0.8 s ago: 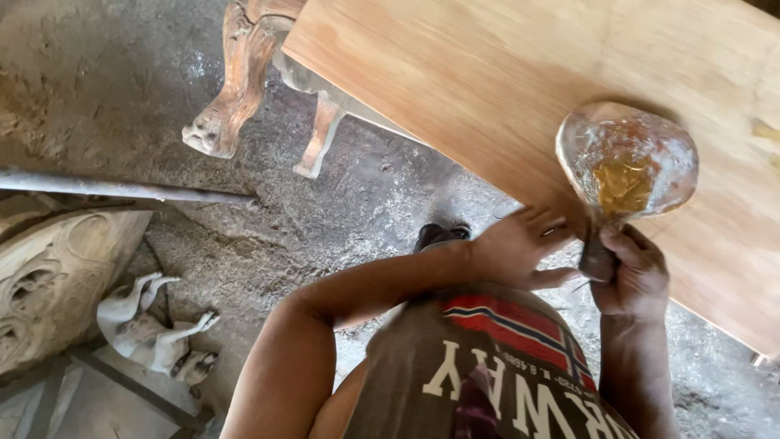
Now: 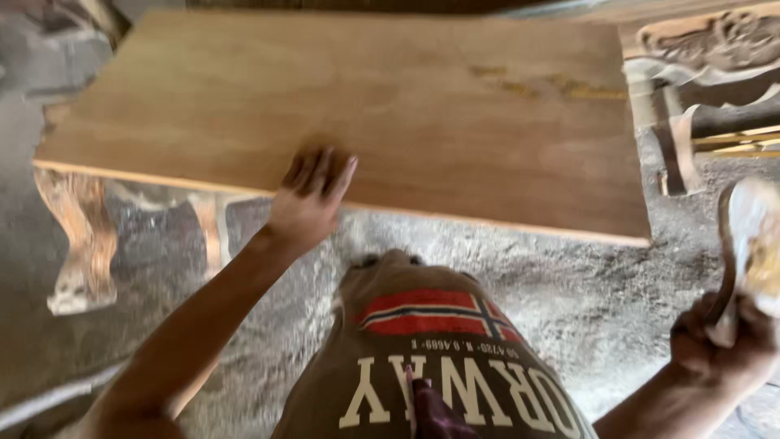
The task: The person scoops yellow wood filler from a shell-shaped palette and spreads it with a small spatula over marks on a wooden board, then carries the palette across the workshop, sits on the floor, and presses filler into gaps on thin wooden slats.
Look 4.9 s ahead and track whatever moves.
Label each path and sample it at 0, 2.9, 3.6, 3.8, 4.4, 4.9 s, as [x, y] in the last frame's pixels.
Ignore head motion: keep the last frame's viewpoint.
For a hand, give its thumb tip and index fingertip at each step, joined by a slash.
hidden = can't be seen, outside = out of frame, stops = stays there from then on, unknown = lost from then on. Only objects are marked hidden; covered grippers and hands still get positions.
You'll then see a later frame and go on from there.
rectangular wooden board: [360, 119] [432, 79] [419, 79] [419, 92] [423, 82] [423, 82]
paddle-shaped palette with yellow filler: [753, 250] [642, 327] [602, 287] [607, 295] [529, 108] [493, 78]
small knife-like spatula: hidden hidden hidden hidden [543, 169] [526, 176]
left hand: [332, 202]/[347, 160] [495, 13]/outside [460, 72]/[459, 20] [460, 77]/[457, 28] [432, 95]/[431, 61] [418, 103]/[409, 81]
right hand: [743, 303]/[730, 305] [638, 337]/[639, 345] [614, 276]/[614, 280] [611, 295]/[610, 299] [514, 167]/[508, 168] [498, 182]/[517, 186]

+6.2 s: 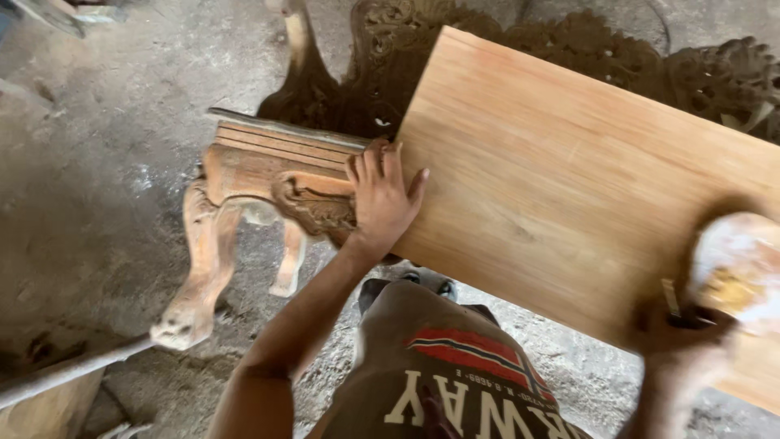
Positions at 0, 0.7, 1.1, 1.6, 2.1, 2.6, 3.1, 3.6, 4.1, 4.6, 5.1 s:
rectangular wooden board: [609, 210] [562, 221] [583, 250] [591, 247] stops
paddle-shaped palette with yellow filler: [739, 273] [739, 273] [739, 273] [673, 302] [505, 196] [514, 206] [513, 205] [511, 205] [510, 204] [508, 204] [500, 200]
small knife-like spatula: [673, 301] outside outside [732, 338] [540, 112] [501, 50] [499, 52] [502, 55] [519, 62] [566, 90] [495, 219]
left hand: [424, 174]/[391, 149] [370, 162]/[348, 140] [394, 166]/[373, 134] [592, 308]/[579, 284] [439, 218]/[432, 177] [450, 220]/[441, 187] [445, 218]/[439, 186] [444, 220]/[438, 189] [442, 216]/[436, 185] [440, 216]/[434, 186] [434, 217]/[430, 186]
right hand: [667, 305]/[690, 305] outside outside [728, 364]/[725, 358] [553, 121]/[552, 116] [527, 65]/[513, 61] [524, 68]/[514, 68] [526, 71]/[522, 61] [544, 74]/[537, 71] [589, 97]/[580, 92] [515, 239]/[503, 219]

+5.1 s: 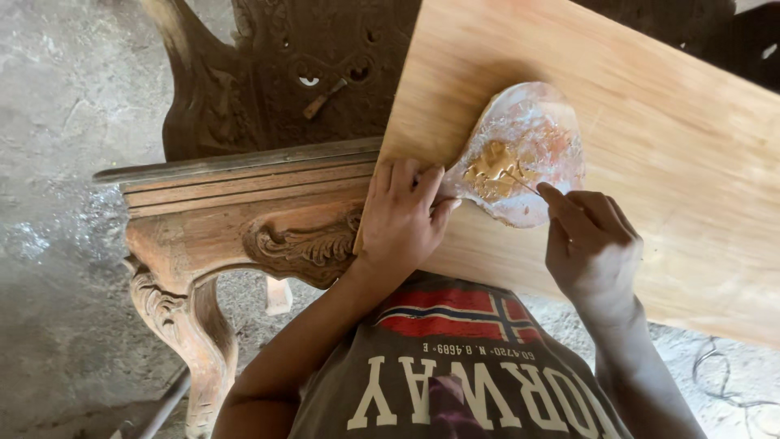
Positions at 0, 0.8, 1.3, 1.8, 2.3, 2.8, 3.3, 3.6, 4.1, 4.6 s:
paddle-shaped palette with yellow filler: [518, 156] [527, 158] [536, 159] [535, 154] [529, 154] [528, 153] [518, 155] stops
small knife-like spatula: [530, 187] outside outside outside outside outside outside outside [498, 0] outside
right hand: [558, 203]/[542, 185] [539, 20]/[516, 4] outside outside outside outside outside outside [526, 8]/outside [535, 7]/outside

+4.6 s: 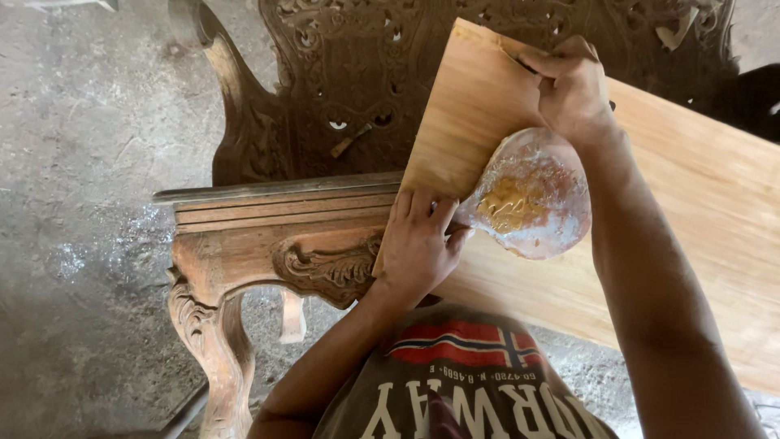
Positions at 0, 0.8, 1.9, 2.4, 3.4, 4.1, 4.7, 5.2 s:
small knife-like spatula: [522, 62] [542, 62] [511, 55] [494, 62] [495, 40] outside outside [517, 7]
right hand: [546, 68]/[526, 57] [554, 80]/[538, 65] [529, 78]/[515, 64] [521, 74]/[503, 56] [505, 52]/[487, 38] [500, 26]/[504, 18] [505, 23]/[502, 24] [538, 3]/[519, 5]

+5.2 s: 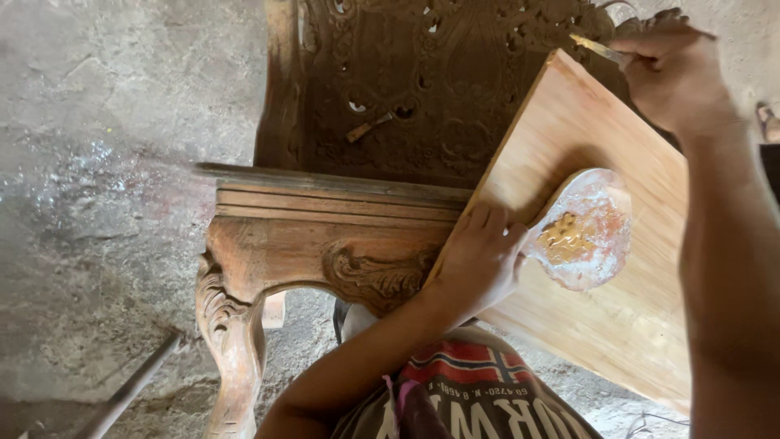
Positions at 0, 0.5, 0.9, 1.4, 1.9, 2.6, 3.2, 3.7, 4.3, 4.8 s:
small knife-like spatula: [607, 52] [559, 46] [588, 43] [564, 42] [564, 48] [564, 45] [552, 32] [594, 84] [534, 38] [633, 246]
left hand: [519, 258]/[515, 239] [513, 251]/[507, 239] [510, 248]/[501, 228] [501, 246]/[496, 229] [502, 248]/[495, 232] [498, 247]/[495, 227] [498, 249]/[496, 229] [499, 246]/[492, 230] [502, 242]/[499, 228] [507, 248]/[494, 230]
right hand: [628, 56]/[609, 52] [592, 50]/[570, 45] [618, 39]/[596, 35] [588, 49]/[571, 47] [584, 43]/[567, 47] [583, 46]/[590, 39] [583, 33]/[562, 25] [623, 78]/[598, 75] [555, 19]/[554, 16] [632, 255]/[636, 250]

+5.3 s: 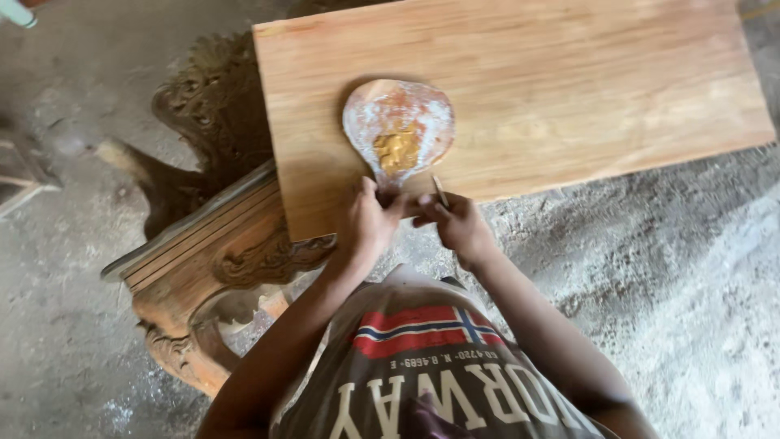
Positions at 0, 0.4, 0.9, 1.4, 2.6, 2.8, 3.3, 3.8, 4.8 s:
rectangular wooden board: [506, 104] [506, 104] [506, 104] [506, 104] [414, 62] [443, 69] [493, 230] [664, 257] outside
paddle-shaped palette with yellow filler: [399, 129] [396, 132] [406, 131] [412, 132] [496, 190] [536, 215] [646, 368] outside outside
small knife-like spatula: [441, 195] [422, 198] [435, 203] [450, 229] [495, 300] [516, 321] [590, 435] outside outside
left hand: [405, 194]/[383, 191] [375, 202]/[380, 195] [400, 219]/[394, 207] [399, 236]/[398, 209] [254, 69]/[287, 37] [359, 49]/[366, 33] [489, 176]/[488, 162] [644, 205]/[656, 193] outside
right hand: [424, 202]/[416, 207] [405, 212]/[399, 207] [415, 212]/[411, 217] [432, 211]/[423, 213] [487, 282]/[481, 292] [514, 302]/[508, 299] [598, 418]/[588, 419] outside outside

